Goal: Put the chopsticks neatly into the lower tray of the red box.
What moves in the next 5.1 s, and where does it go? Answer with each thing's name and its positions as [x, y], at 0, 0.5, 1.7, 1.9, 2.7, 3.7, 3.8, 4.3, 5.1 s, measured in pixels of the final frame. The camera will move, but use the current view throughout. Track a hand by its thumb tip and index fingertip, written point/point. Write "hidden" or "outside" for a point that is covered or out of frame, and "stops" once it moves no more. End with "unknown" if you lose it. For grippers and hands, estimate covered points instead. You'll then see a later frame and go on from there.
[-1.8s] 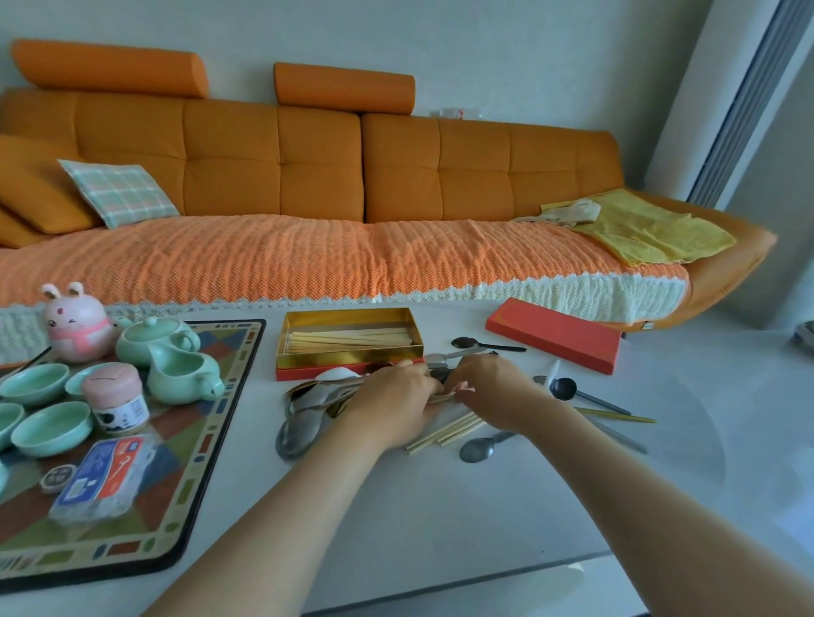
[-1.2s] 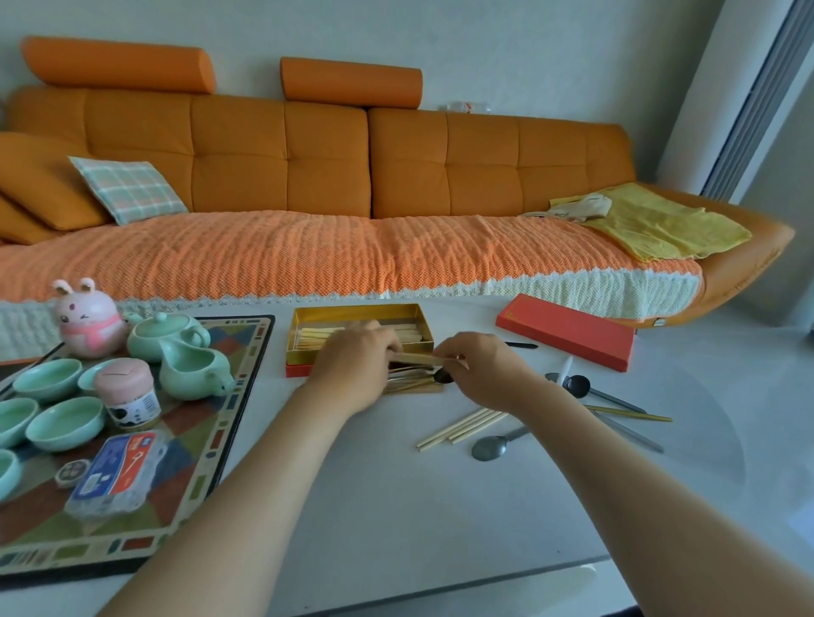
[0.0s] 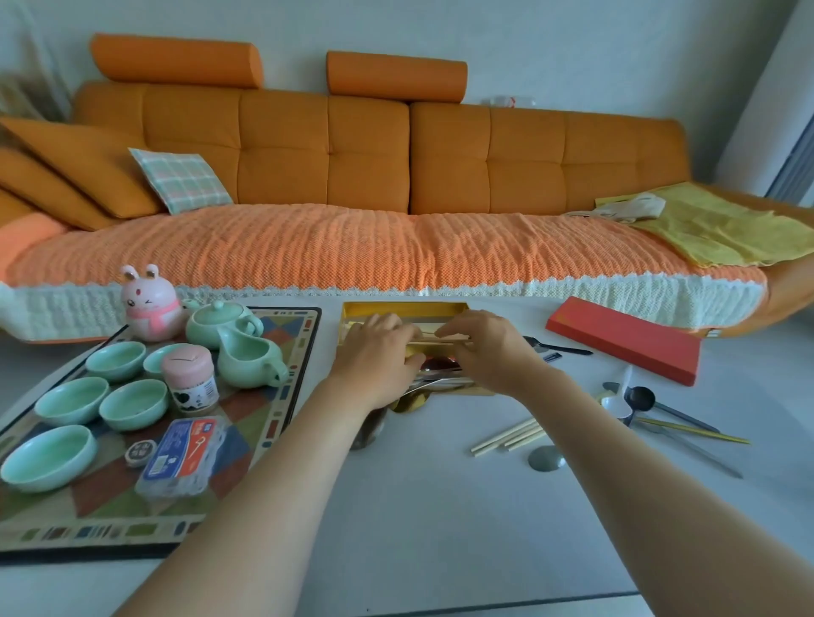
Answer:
wooden chopsticks: [504, 436] [504, 436] [439, 339] [420, 332] [431, 340] [416, 335] hidden hidden hidden
wooden chopsticks: [525, 438] [525, 438] [525, 438] [525, 438] [525, 438] [496, 415] [493, 415] [434, 338] [406, 334]
left hand: [425, 351]/[421, 330] [509, 428]/[505, 421] [411, 325]/[421, 327] [384, 330]/[393, 313] [422, 343]/[422, 323] [490, 414]/[487, 414] [484, 403]/[483, 403] [392, 319]/[395, 327] [396, 336]/[392, 313]
right hand: [461, 344]/[440, 339] [534, 419]/[515, 415] [481, 335]/[462, 334] [461, 325]/[442, 323] [478, 347]/[445, 338] [500, 415]/[493, 406] [501, 412]/[495, 405] [493, 337]/[469, 339] [433, 343]/[426, 356]

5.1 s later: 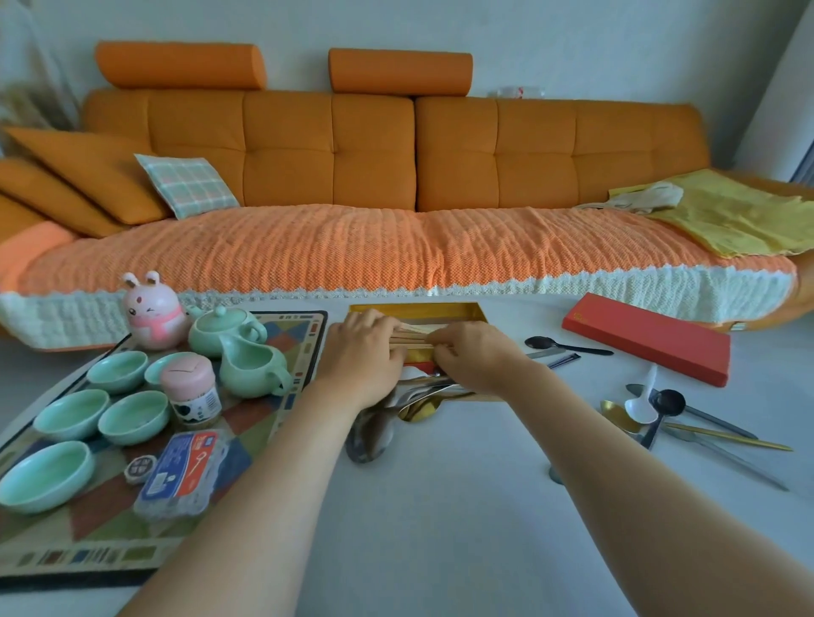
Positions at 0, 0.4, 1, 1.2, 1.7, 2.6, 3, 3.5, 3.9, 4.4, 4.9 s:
wooden chopsticks: [473, 398] [473, 398] [473, 398] [473, 398] [473, 398] [510, 407] [540, 386] [443, 341] [417, 344] [451, 347] [451, 347]
large silver spoon: [394, 406] [394, 406] [438, 396] [443, 398] [450, 386] [455, 384] [466, 383] [395, 406] [395, 406] [429, 396] [463, 387]
left hand: [404, 340]/[399, 316] [406, 352]/[397, 332] [447, 400]/[446, 384] [450, 402]/[446, 384] [440, 387]/[447, 371] [448, 390]/[448, 369] [486, 381]/[496, 363] [394, 336]/[399, 308] [409, 346]/[409, 329] [446, 371]/[449, 369] [453, 389]/[465, 377]
right hand: [443, 347]/[437, 360] [433, 357]/[430, 354] [484, 386]/[452, 391] [488, 400]/[461, 394] [504, 397]/[482, 385] [558, 401]/[552, 412] [579, 373]/[581, 395] [495, 337]/[465, 323] [456, 338]/[433, 341] [486, 374]/[470, 388] [512, 409]/[494, 404]

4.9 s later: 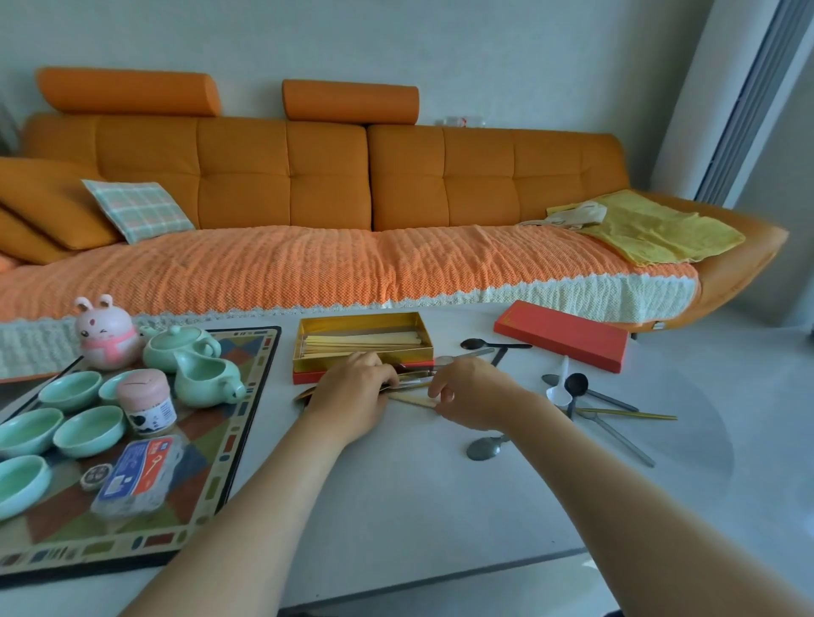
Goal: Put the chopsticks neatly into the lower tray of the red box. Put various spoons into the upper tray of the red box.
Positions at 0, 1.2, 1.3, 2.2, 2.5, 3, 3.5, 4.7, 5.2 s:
wooden chopsticks: [413, 401] [403, 345] [388, 340] [358, 347] [365, 345] [366, 359] [366, 359] hidden hidden
large silver spoon: [401, 384] [341, 407] [341, 407] [341, 407] [341, 407] [341, 407] [361, 427] [341, 342] [329, 350]
left hand: [391, 387]/[402, 375] [366, 328]/[373, 334] [343, 320]/[351, 325] [335, 356]/[340, 343] [342, 357]/[350, 336] [341, 372]/[358, 359] [351, 421]/[343, 412] [330, 355]/[332, 335] [342, 359]/[336, 341]
right hand: [442, 400]/[427, 397] [459, 344]/[442, 347] [446, 340]/[421, 336] [392, 355]/[380, 362] [407, 354]/[383, 344] [422, 371]/[394, 361] [371, 425]/[359, 425] [379, 337]/[360, 339] [353, 359]/[352, 363]

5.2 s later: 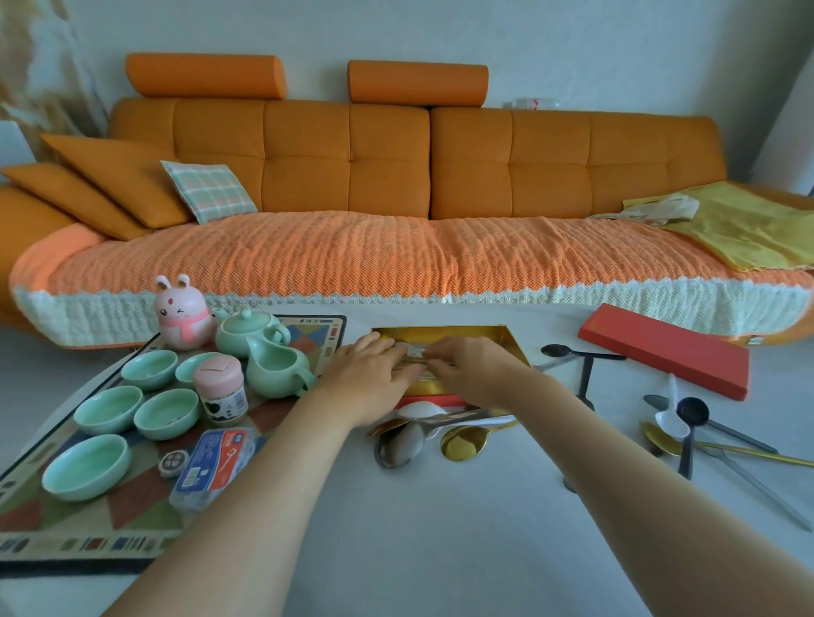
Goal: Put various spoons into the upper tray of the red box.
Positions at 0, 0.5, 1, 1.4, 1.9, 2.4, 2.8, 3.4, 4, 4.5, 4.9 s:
large silver spoon: [426, 430] [426, 430] [425, 426] [424, 391] [421, 318] [422, 351] stops
gold spoon: [384, 430] [384, 430] [384, 430] [384, 430] [384, 430] [384, 430] [384, 430] [384, 430] [424, 449] [418, 362] [428, 370]
left hand: [419, 360]/[409, 338] [447, 409]/[432, 381] [432, 461]/[416, 416] [433, 391]/[418, 389] [395, 321]/[399, 314] [414, 356]/[410, 339] [421, 358]/[414, 341] [399, 408]/[408, 412] [401, 435]/[411, 430] [384, 348]/[397, 344] [401, 363]/[410, 358]
right hand: [430, 360]/[425, 363] [448, 401]/[430, 410] [449, 421]/[439, 425] [451, 390]/[443, 400] [486, 327]/[447, 318] [456, 346]/[422, 335] [439, 361]/[420, 353] [466, 406]/[448, 415] [443, 418]/[434, 421] [469, 354]/[444, 358] [481, 359]/[449, 367]

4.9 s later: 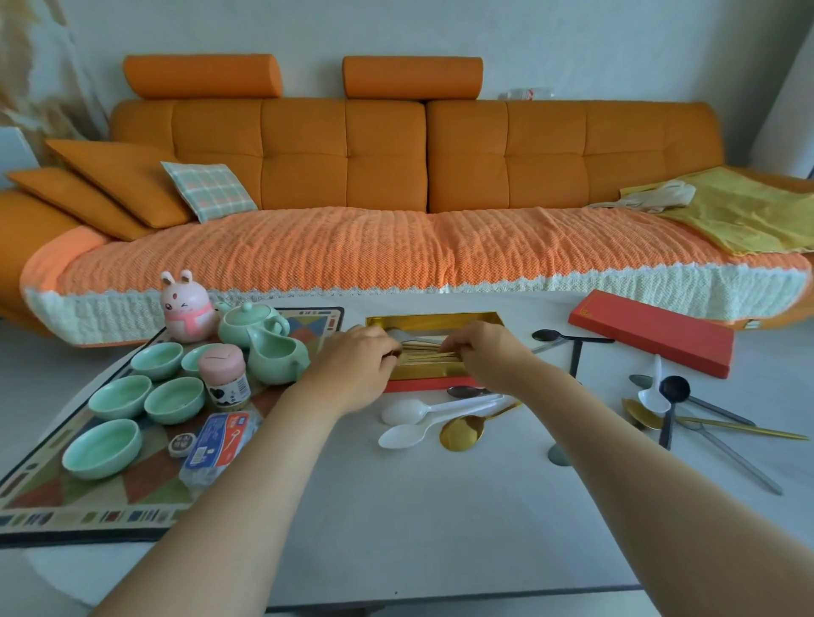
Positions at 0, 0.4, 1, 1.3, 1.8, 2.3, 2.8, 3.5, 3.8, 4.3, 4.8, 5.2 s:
gold spoon: [468, 430] [468, 430] [468, 430] [470, 420] [442, 356] [409, 351] [420, 357] [416, 354] [415, 353] [415, 353] hidden hidden
gold spoon: [700, 422] [700, 422] [700, 422] [700, 422] [700, 422] [700, 422] [700, 422] [700, 422] [700, 422] [664, 420] [563, 379] [462, 340]
left hand: [393, 349]/[403, 344] [410, 364]/[407, 351] [446, 371]/[444, 377] [498, 433]/[487, 412] [445, 360]/[453, 358] [392, 342]/[390, 336] [409, 364]/[410, 351] [504, 358]/[506, 340] [613, 397]/[636, 389] [632, 410]/[633, 406] [516, 359]/[533, 352] [402, 321]/[427, 322]
right hand: [471, 344]/[442, 352] [458, 354]/[436, 364] [489, 386]/[474, 385] [493, 422]/[483, 416] [484, 373]/[471, 379] [488, 337]/[459, 343] [472, 346]/[451, 357] [558, 349]/[523, 348] [674, 394]/[650, 387] [694, 405]/[638, 390] [613, 383]/[565, 363] [533, 347]/[502, 338]

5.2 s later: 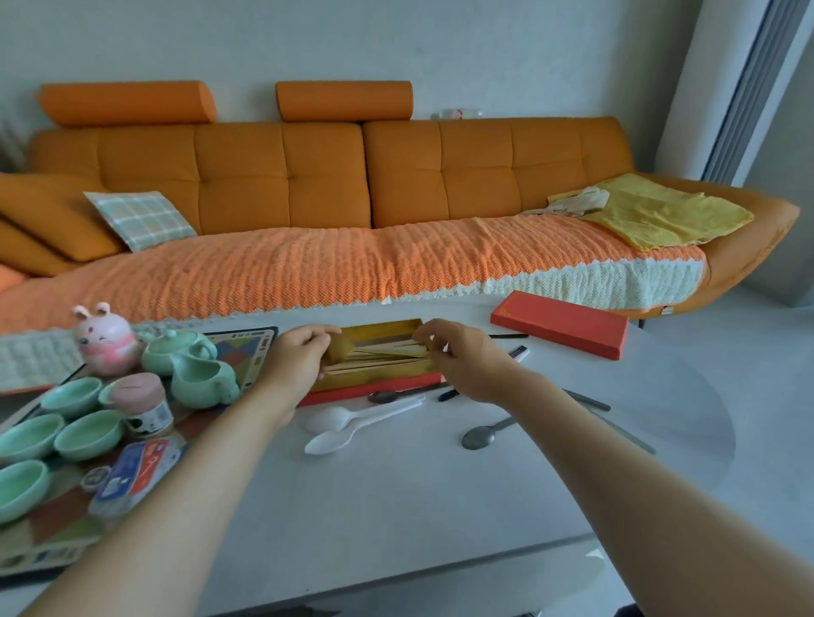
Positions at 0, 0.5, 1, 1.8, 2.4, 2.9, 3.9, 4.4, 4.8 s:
gold spoon: [371, 346] [340, 356] [346, 362] [350, 361] [350, 361] [350, 361] [350, 361] hidden hidden
white plastic spoon: [350, 415] [350, 415] [350, 415] [349, 419] [354, 351] [358, 362] [350, 366] hidden hidden
white plastic spoon: [350, 431] [350, 431] [350, 431] [350, 431] [350, 431] [350, 431] [354, 419] [346, 357] [354, 354]
left hand: [320, 333]/[343, 332] [307, 351]/[321, 359] [331, 366]/[336, 368] [330, 434]/[331, 427] [320, 349]/[335, 328] [343, 361]/[352, 351] [347, 425]/[354, 402] [344, 359]/[342, 352] [342, 353]/[345, 341]
right hand: [442, 347]/[415, 341] [409, 342]/[383, 352] [394, 352]/[375, 363] [384, 412]/[373, 414] [404, 340]/[381, 344] [394, 352]/[370, 359] [386, 414]/[374, 416] [385, 351]/[374, 352] [392, 343]/[376, 349]

